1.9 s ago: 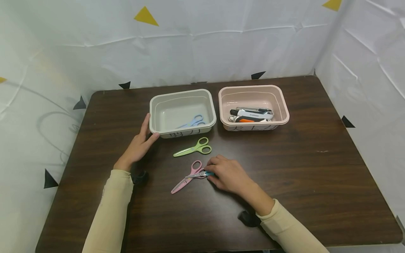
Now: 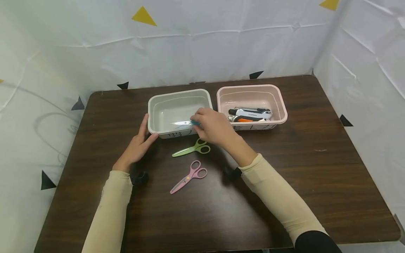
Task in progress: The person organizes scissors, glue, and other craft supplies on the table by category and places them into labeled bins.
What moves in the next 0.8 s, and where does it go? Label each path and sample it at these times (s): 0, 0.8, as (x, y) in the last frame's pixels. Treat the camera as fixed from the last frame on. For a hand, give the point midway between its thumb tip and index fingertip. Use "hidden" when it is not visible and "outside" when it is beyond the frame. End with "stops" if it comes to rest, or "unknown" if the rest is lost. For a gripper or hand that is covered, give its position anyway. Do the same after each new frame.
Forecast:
teal-handled scissors: (189, 123) (188, 114)
right hand: (195, 124) (194, 116)

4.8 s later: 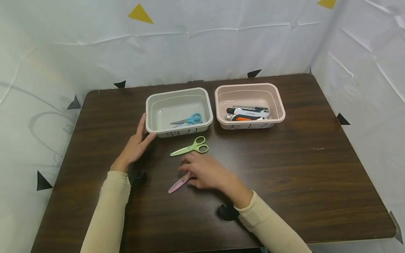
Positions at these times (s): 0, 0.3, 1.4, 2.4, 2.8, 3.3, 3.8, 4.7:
pink scissors: (186, 177) (186, 177) (188, 180) (186, 150) (183, 129) (183, 119) stops
right hand: (186, 174) (189, 174) (192, 176) (191, 147) (189, 128) (189, 117) stops

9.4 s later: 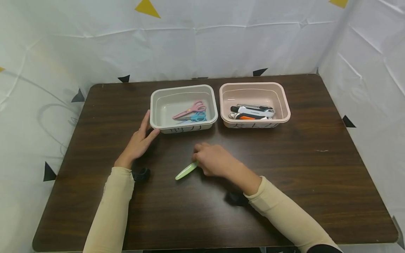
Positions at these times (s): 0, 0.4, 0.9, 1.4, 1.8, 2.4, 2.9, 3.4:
light green scissors: (194, 165) (183, 154) (182, 120) (186, 115) (187, 114) stops
right hand: (198, 162) (187, 153) (186, 120) (192, 115) (195, 114) (196, 114) (196, 112) (196, 111)

